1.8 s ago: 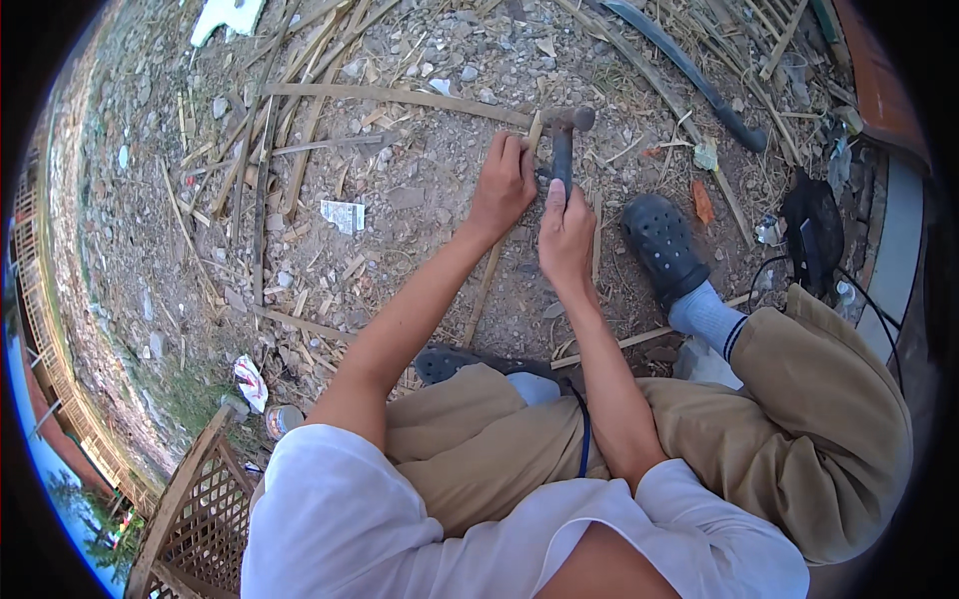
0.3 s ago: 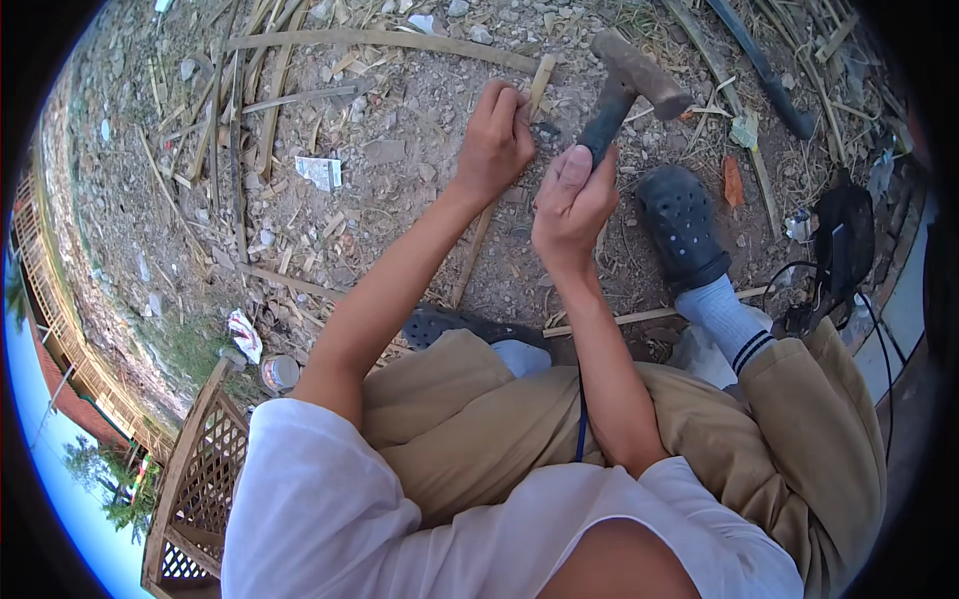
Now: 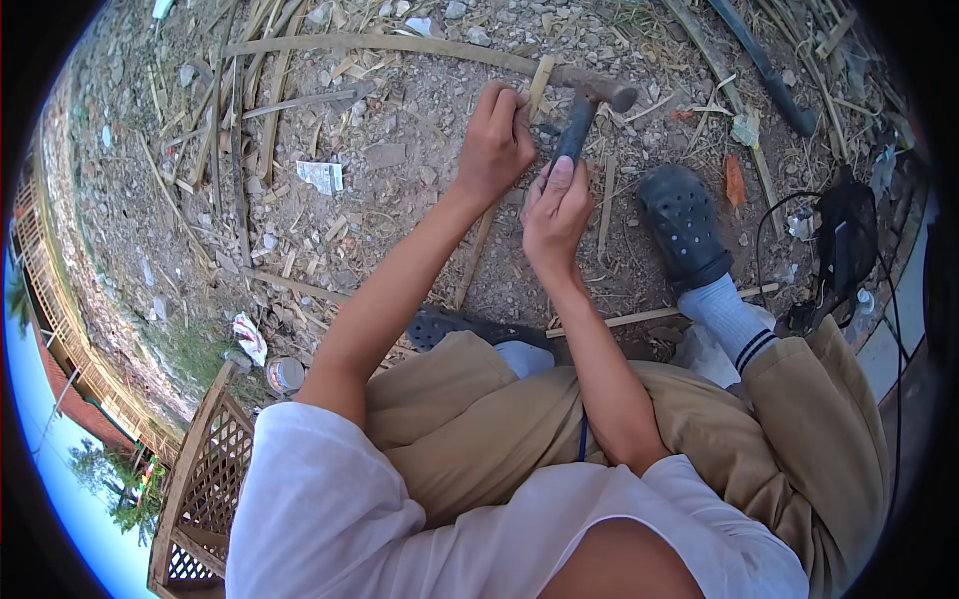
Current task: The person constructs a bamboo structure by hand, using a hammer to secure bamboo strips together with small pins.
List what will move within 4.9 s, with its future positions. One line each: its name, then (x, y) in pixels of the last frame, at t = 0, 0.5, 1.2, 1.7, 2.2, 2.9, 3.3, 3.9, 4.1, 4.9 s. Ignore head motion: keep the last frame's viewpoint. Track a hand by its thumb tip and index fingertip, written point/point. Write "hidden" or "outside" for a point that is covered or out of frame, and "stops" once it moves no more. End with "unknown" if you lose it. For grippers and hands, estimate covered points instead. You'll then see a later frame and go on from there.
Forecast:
hammer with dark handle: (581, 114) (611, 107) (580, 109) (591, 91) outside (613, 105) (594, 91) (583, 112) (581, 152) (622, 87)
left hand: (521, 106)/(522, 104) (519, 107)/(519, 103) (515, 102)/(515, 102) (519, 104)/(516, 101) (545, 105)/(529, 100) (536, 112)/(520, 107) (534, 114)/(517, 109) (533, 122)/(518, 110) (535, 116)/(516, 106) (537, 111)/(520, 103)
right hand: (559, 157)/(545, 171) (572, 150)/(551, 166) (561, 147)/(557, 164) (557, 139)/(553, 152) outside (639, 128)/(659, 106) (636, 120)/(651, 92) (619, 134)/(635, 99) (619, 159)/(635, 122) (631, 112)/(641, 103)

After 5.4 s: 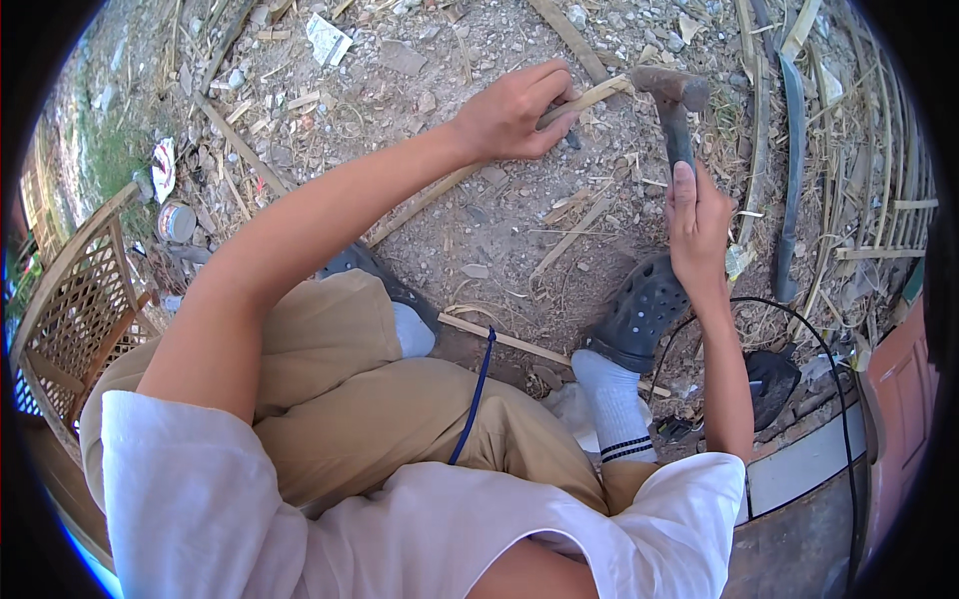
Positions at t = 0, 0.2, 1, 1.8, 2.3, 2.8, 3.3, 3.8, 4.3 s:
hammer with dark handle: (674, 123) (690, 132) (657, 147) (695, 169) (699, 153) (670, 150) (715, 139) (714, 124) (703, 150)
narrow pale bamboo strip: (465, 172) (467, 168) (466, 171) (468, 171) (468, 170) (469, 173) (444, 190) (622, 84) (602, 79)
left hand: (573, 116)/(570, 98) (576, 114)/(570, 97) (575, 117)/(568, 100) (576, 118)/(570, 100) (577, 116)/(575, 98) (584, 117)/(579, 94) (592, 109)/(587, 79) (616, 103)/(610, 85) (608, 93)/(602, 85)
right hand: (678, 165)/(672, 182) (680, 176)/(665, 200) (642, 182)/(636, 191) (666, 211)/(671, 196) (668, 193)/(678, 188) (663, 195)/(656, 220) (731, 182)/(748, 204) (732, 158)/(759, 175) (709, 206)/(720, 212)

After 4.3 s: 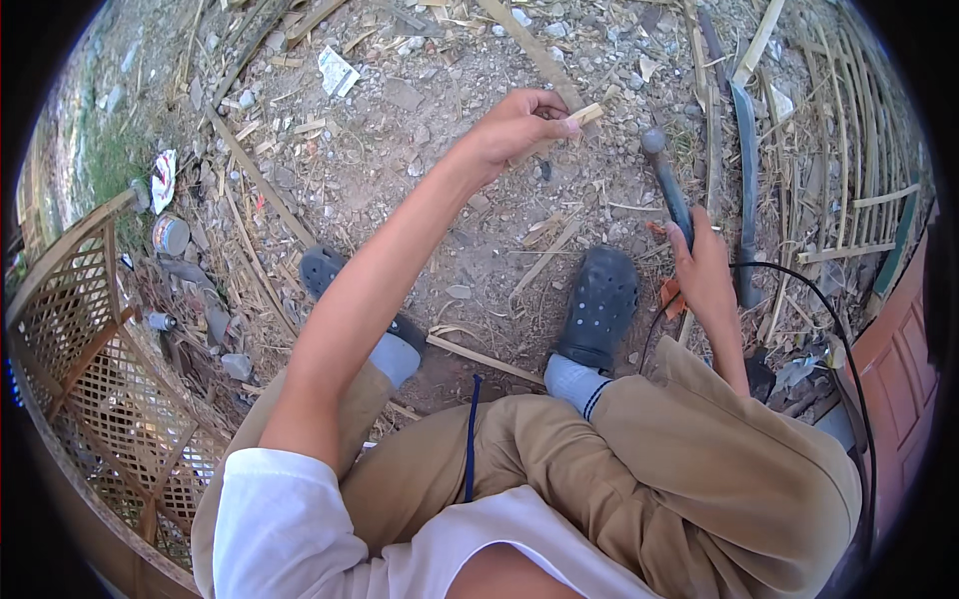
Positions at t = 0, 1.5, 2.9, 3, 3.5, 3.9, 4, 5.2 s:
hammer with dark handle: (665, 177) (623, 156) (619, 161) (618, 189) (648, 193) (642, 149) (638, 151) (627, 142)
narrow pale bamboo strip: (577, 118) (526, 148) (525, 146) (525, 145) (457, 190) (453, 192) (455, 191) (464, 185)
left hand: (582, 130)/(577, 124) (510, 128)/(507, 126) (515, 127)/(512, 125) (517, 127)/(513, 122) (589, 120)/(580, 107) (591, 130)/(576, 116) (591, 130)/(574, 116) (583, 123)/(583, 106)
right hand: (672, 226)/(684, 231) (650, 187)/(674, 179) (646, 186)/(671, 173) (650, 211)/(673, 197) (655, 230)/(660, 248) (647, 188)/(650, 220) (645, 188)/(648, 221) (606, 184)/(615, 192)

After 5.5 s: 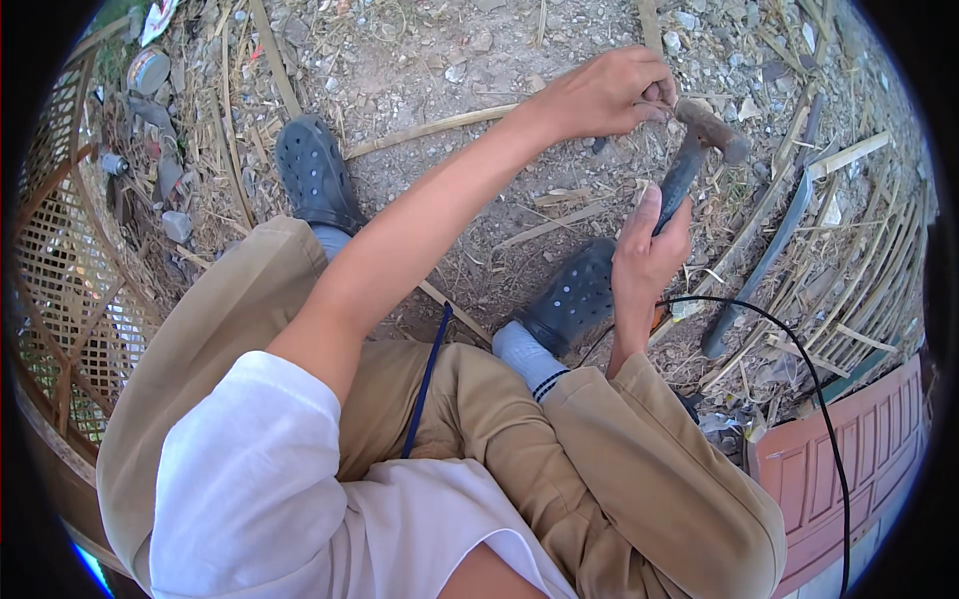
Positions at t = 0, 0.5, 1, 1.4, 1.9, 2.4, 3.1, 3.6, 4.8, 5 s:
hammer with dark handle: (691, 156) (697, 164) (685, 153) (702, 163) (683, 149) (698, 156) (700, 163) (696, 160) (722, 163) (718, 189)
left hand: (659, 117)/(663, 97) (661, 111)/(662, 95) (665, 112)/(662, 95) (665, 112)/(662, 93) (663, 111)/(660, 93) (666, 109)/(661, 92) (663, 112)/(656, 94) (663, 109)/(657, 91) (647, 101)/(649, 84) (650, 100)/(654, 87)
right hand: (651, 188)/(651, 195) (650, 185)/(651, 194) (652, 184)/(657, 190) (653, 184)/(659, 192) (650, 182)/(656, 192) (654, 183)/(659, 192) (651, 181)/(654, 188) (648, 179)/(651, 191) (670, 192)/(664, 200) (679, 214)/(676, 222)

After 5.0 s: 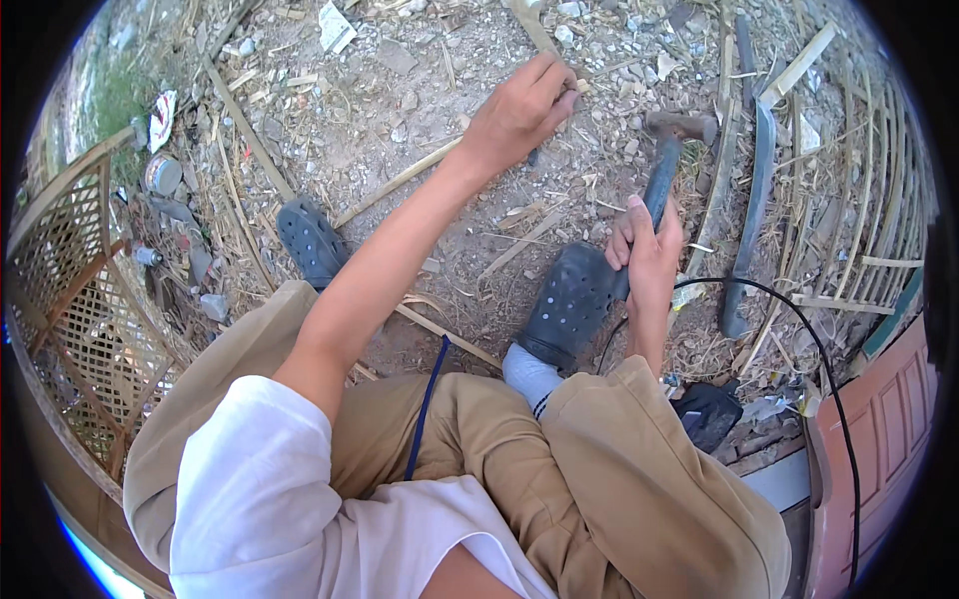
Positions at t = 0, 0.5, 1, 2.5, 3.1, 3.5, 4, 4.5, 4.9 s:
hammer with dark handle: (667, 157) (662, 179) (610, 153) (583, 92) (571, 87) (568, 86) (574, 84) (567, 87) (604, 76)
narrow pale bamboo strip: (447, 150) (382, 154) (395, 151) (426, 132) (423, 134) (424, 133) (425, 132) (423, 131) (409, 131)
wide weathered bamboo strip: (530, 24) (476, 5) stops
left hand: (572, 99)/(569, 85) (516, 89)/(511, 79) (517, 89)/(513, 77) (526, 64)/(521, 48) (530, 65)/(523, 50) (532, 64)/(523, 51) (528, 65)/(523, 49) (503, 56)/(512, 44) (490, 44)/(496, 25)
right hand: (635, 197)/(636, 206) (628, 218)/(631, 225) (594, 205)/(597, 213) (571, 138)/(577, 151) (570, 138)/(573, 155) (570, 138)/(569, 150) (569, 135)/(572, 153) (573, 139)/(572, 159) (582, 129)/(582, 147)

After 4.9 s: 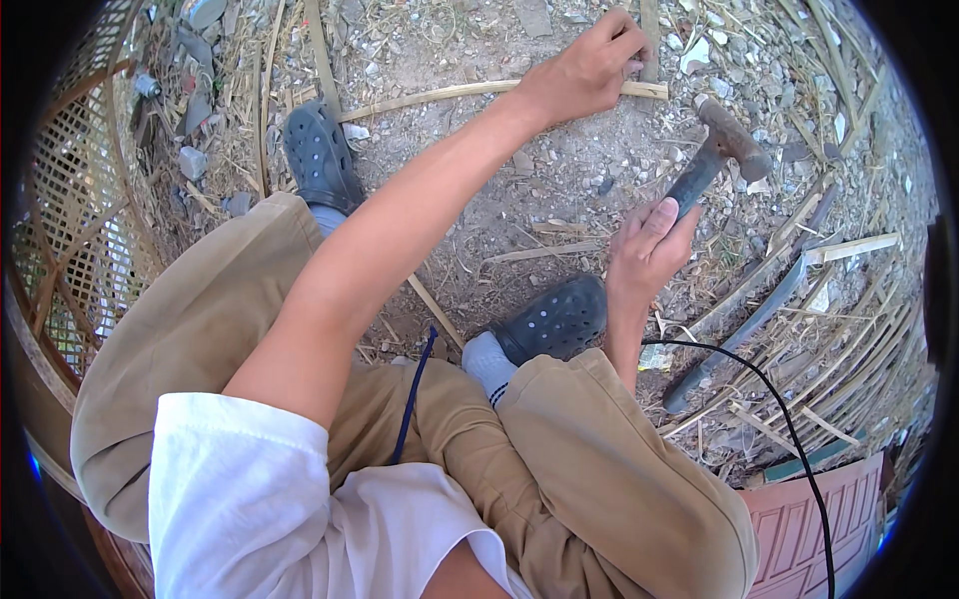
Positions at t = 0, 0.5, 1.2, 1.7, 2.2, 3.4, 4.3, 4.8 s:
hammer with dark handle: (710, 162) (654, 136) (730, 189) (670, 125) (666, 138) (647, 162) (604, 201) (691, 141)
right hand: (665, 192)/(650, 202) (637, 180)/(636, 191) (675, 198)/(666, 198) (649, 170)/(646, 184) (624, 177)/(630, 190) (621, 200)/(621, 212) (659, 220)/(681, 207) (721, 183)/(743, 175)

